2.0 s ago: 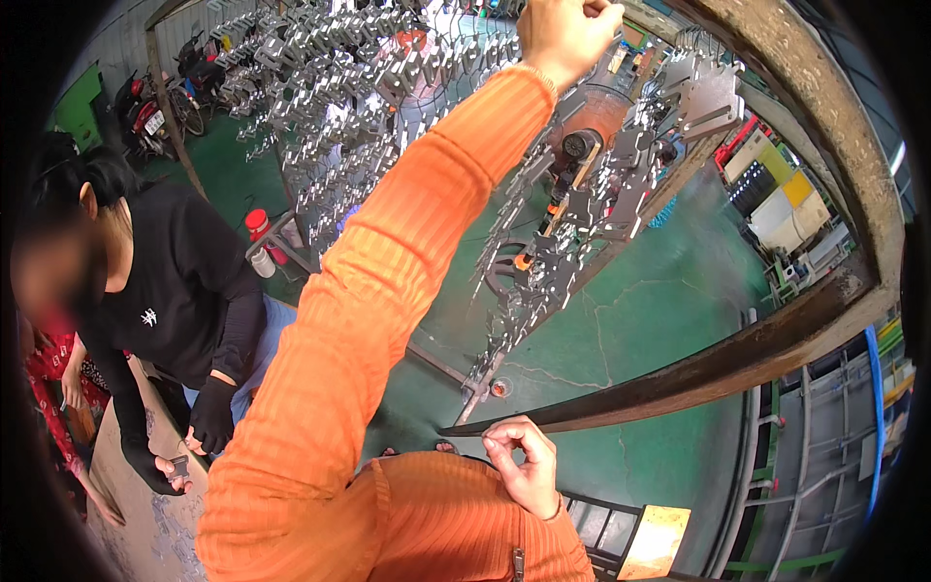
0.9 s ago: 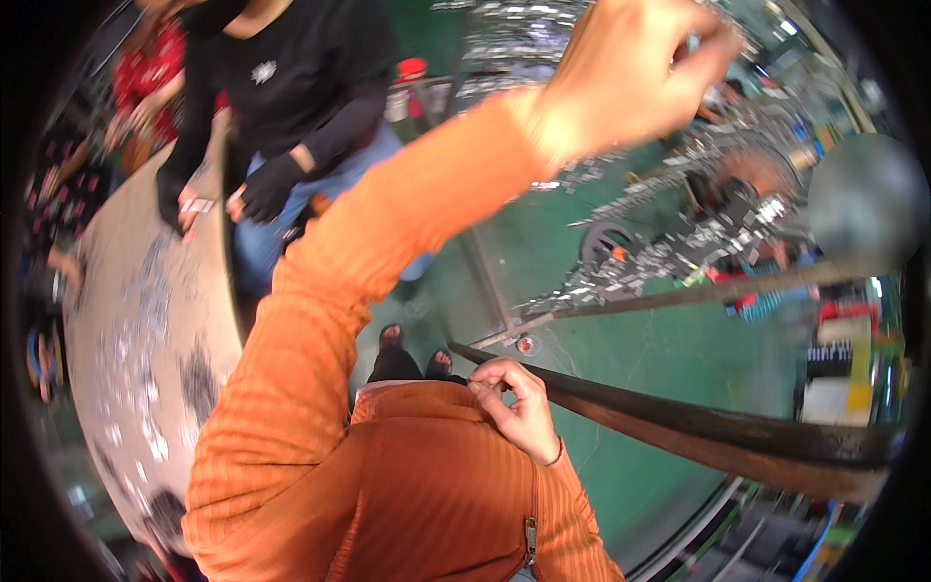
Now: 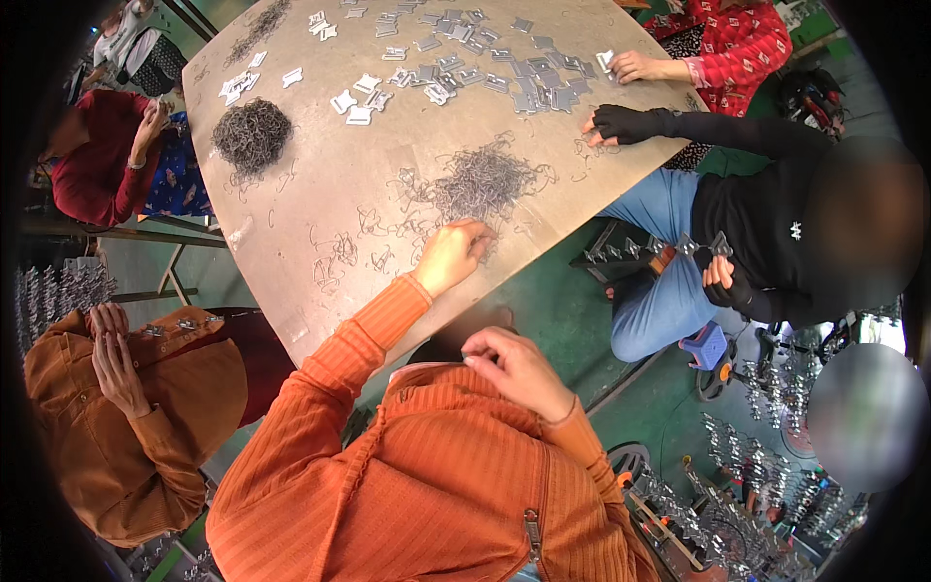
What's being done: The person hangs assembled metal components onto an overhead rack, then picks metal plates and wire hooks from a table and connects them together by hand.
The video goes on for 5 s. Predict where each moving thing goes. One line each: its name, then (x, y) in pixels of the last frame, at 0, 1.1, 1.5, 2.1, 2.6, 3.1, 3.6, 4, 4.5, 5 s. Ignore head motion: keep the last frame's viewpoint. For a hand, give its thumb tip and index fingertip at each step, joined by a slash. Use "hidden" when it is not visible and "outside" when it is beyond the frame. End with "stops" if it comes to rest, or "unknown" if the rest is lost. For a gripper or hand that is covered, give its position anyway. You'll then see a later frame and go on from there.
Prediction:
chain of metal plates and hooks: hidden hidden (462, 126) (476, 112) (491, 117) (484, 121) (484, 101) (475, 113) (500, 126) (499, 118)
slotted metal plate: hidden hidden hidden hidden hidden (474, 83) (465, 82) (452, 96) (498, 114) (505, 108)
left hand: (485, 242)/(491, 237) (456, 99)/(446, 78) (458, 126)/(454, 123) (463, 133)/(454, 114) (436, 114)/(429, 103) (468, 81)/(456, 74) (460, 83)/(451, 75) (444, 96)/(439, 91) (485, 119)/(479, 114) (508, 118)/(502, 110)
right hand: (472, 358)/(474, 348) (538, 190)/(541, 191) (496, 116)/(503, 107) (493, 97)/(501, 89) (510, 111)/(517, 100) (499, 116)/(508, 106) (559, 135)/(562, 130) (545, 169)/(548, 163) (519, 109)/(520, 109) (515, 94)/(517, 93)

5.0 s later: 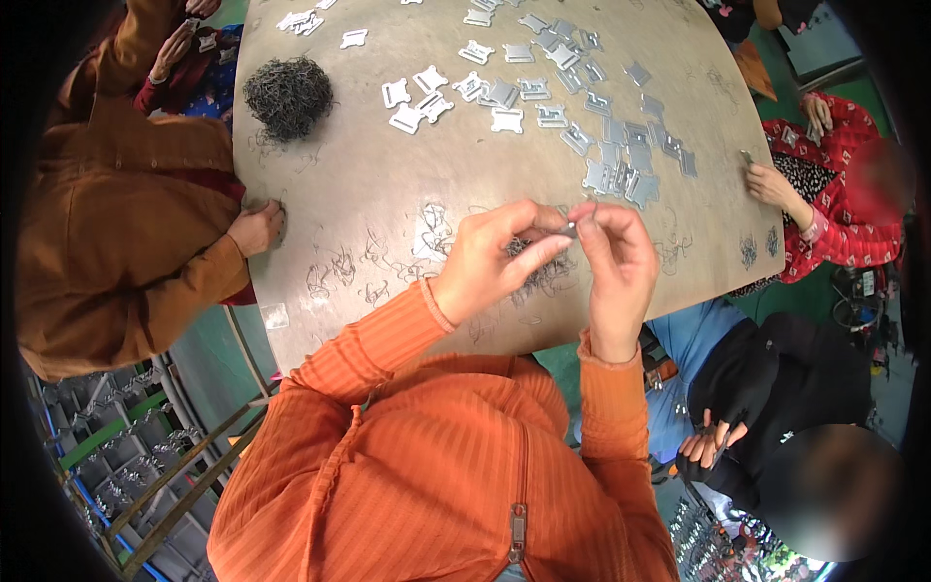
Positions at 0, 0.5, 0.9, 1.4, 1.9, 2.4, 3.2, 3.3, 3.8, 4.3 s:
chain of metal plates and hooks: (545, 242) (553, 217) (534, 219) (551, 228) (562, 251) (554, 219) (561, 233) (562, 232) (555, 227) (598, 235)
slotted metal plate: (559, 231) (562, 220) (536, 218) (554, 227) (556, 223) (558, 218) hidden hidden hidden hidden
slotted metal plate: (502, 95) (500, 94) (507, 94) (572, 144) (597, 214) (569, 182) (587, 231) (585, 239) (575, 219) (605, 234)
left hand: (558, 242)/(555, 227) (506, 99)/(492, 89) (503, 106)/(493, 87) (557, 154)/(548, 143) (579, 221)/(568, 199) (551, 197)/(542, 177) (569, 232)/(565, 216) (576, 234)/(572, 218) (574, 223)/(577, 207) (588, 237)/(595, 212)
right hand: (578, 223)/(582, 221) (581, 226)/(596, 230) (559, 223)/(570, 224) (569, 228)/(579, 229) (577, 242)/(592, 243) (570, 262)/(576, 258) (616, 242)/(621, 235) (616, 231)/(620, 225) (607, 216)/(613, 210) (631, 229)/(639, 223)

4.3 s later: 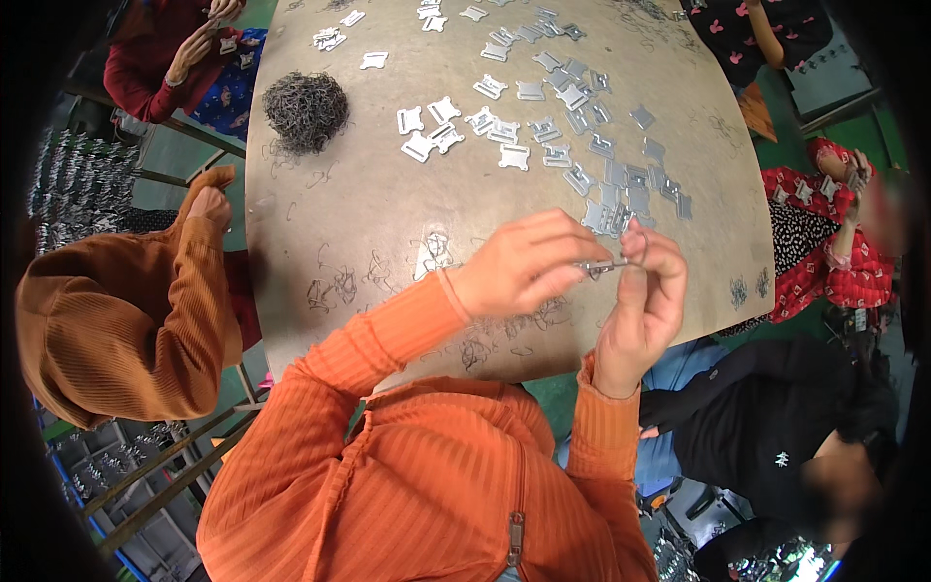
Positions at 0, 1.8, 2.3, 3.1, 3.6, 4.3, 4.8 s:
chain of metal plates and hooks: (594, 268) (579, 417) (582, 389) (501, 323) (463, 365) (463, 445) (541, 506)
slotted metal plate: (599, 266) (590, 415) (590, 387) (504, 322) (466, 365) hidden hidden
slotted metal plate: hidden (659, 390) (630, 342) (521, 256) (488, 311) (482, 443) (576, 518)
wire hook: hidden hidden hidden hidden (554, 293) (517, 459) (613, 533)
left hand: (584, 271)/(591, 246) (651, 407)/(643, 381) (624, 367)/(602, 340) (525, 290)/(504, 244) (475, 326)/(466, 293) (494, 444)/(489, 427) (583, 410)/(595, 393)
right hand: (624, 263)/(632, 258) (619, 417)/(627, 420) (611, 330)/(617, 324) (553, 299)/(554, 296) (556, 293)/(566, 286) (539, 490)/(579, 475) (602, 537)/(619, 556)

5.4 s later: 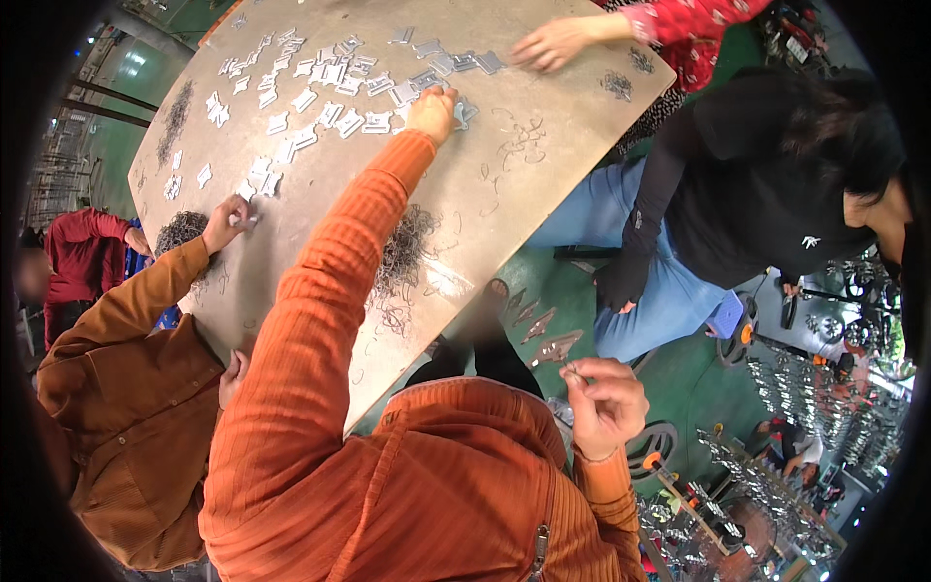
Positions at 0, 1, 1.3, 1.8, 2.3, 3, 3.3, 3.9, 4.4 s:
chain of metal plates and hooks: (543, 332) (457, 389) (446, 391) (444, 407) (446, 401) (446, 405) (443, 399) (452, 382) (474, 353)
slotted metal plate: (460, 112) (475, 356) (467, 384) (462, 405) (463, 398) (461, 401) (457, 396) (464, 379) (496, 368)
loose pile of wire hooks: (399, 247) (399, 247) (399, 247) (380, 257) (391, 228) (370, 234) stops
wire hook: (572, 370) (484, 379) hidden hidden hidden hidden hidden hidden hidden
wire hook: hidden hidden hidden hidden hidden hidden (441, 262) (484, 371) (503, 383)
left hand: (453, 120)/(452, 97) (468, 368)/(454, 351) (455, 402)/(443, 393) (457, 412)/(447, 403) (459, 407)/(449, 398) (460, 413)/(454, 403) (455, 404)/(452, 394) (465, 383)/(463, 374) (421, 175)/(420, 160)
right hand: (564, 373)/(589, 385) (485, 381)/(498, 394) (497, 376)/(507, 372) (403, 256)/(372, 242) (402, 223)/(386, 200) (441, 256)/(442, 248) (446, 272)/(451, 259) (488, 380)/(504, 369) (506, 388)/(523, 395)

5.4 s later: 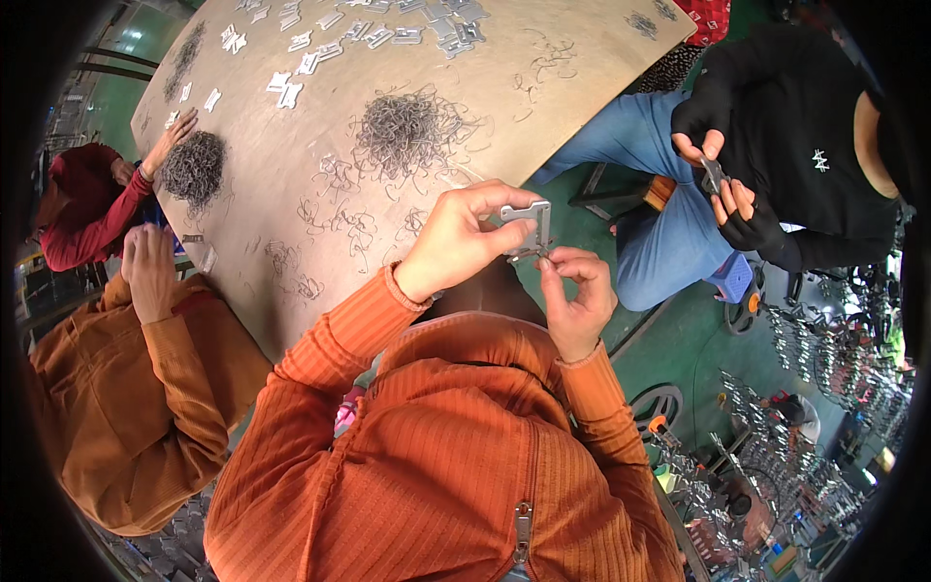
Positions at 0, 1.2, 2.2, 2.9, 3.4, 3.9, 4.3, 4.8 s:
chain of metal plates and hooks: (525, 253) (480, 280) (487, 274) (512, 242) (528, 217) (508, 232) (487, 263) (467, 296)
slotted metal plate: (527, 226) (485, 276) (490, 273) (524, 252) (539, 223) (515, 239) hidden hidden
slotted metal plate: hidden hidden hidden hidden (455, 26) (492, 175) (494, 232) (483, 289)
left hand: (527, 227)/(537, 207) (495, 283)/(503, 268) (491, 278)/(490, 265) (465, 69)/(459, 62) (460, 43)/(457, 28) (483, 179)/(479, 156) (482, 242)/(472, 214) (475, 305)/(472, 289)
right hand: (543, 263)/(561, 269) (445, 159)/(452, 152) (516, 259)/(526, 249) (539, 273)/(555, 280) (541, 254)/(558, 260) (525, 250)/(542, 256) (505, 265)/(519, 271) (481, 206)/(483, 202)

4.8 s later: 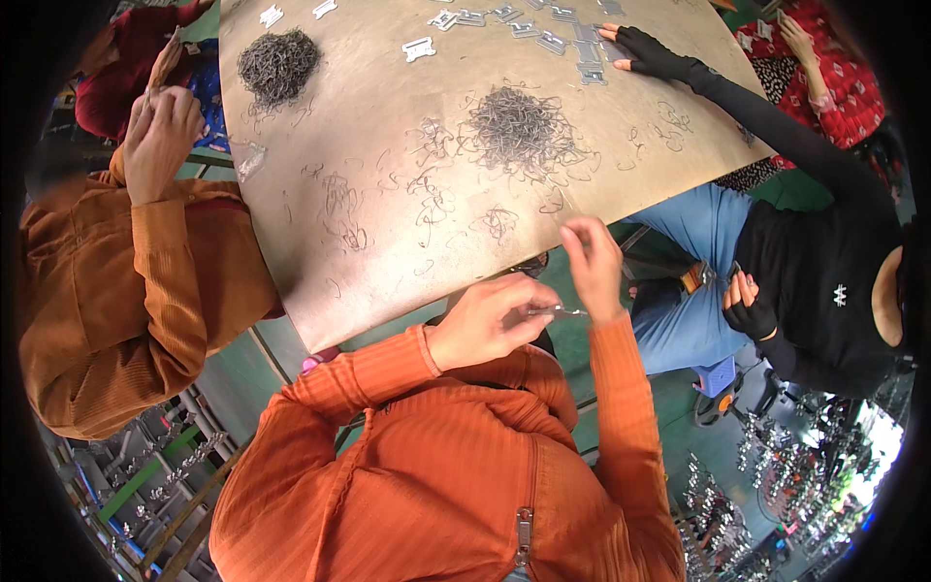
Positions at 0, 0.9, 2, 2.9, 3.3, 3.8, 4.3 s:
chain of metal plates and hooks: (541, 310) (508, 321) (503, 323) (533, 322) (608, 389) (657, 515) (680, 562)
slotted metal plate: (559, 310) (525, 318) (519, 319) (547, 322) (619, 391) (698, 509) (706, 565)
wire hook: hidden hidden hidden (595, 308) (662, 392) (698, 526) (704, 569)
left hand: (544, 320)/(549, 306) (516, 328)/(521, 314) (512, 329)/(515, 315) (551, 326)/(555, 312) (613, 392)/(629, 385) (693, 490)/(707, 495) (703, 555)/(710, 558)
right hand: (567, 231)/(569, 228) (481, 155)/(478, 152) (455, 151)/(464, 147) (594, 333)/(622, 321) (644, 409)/(659, 420) (700, 515)/(702, 530) (701, 572)/outside

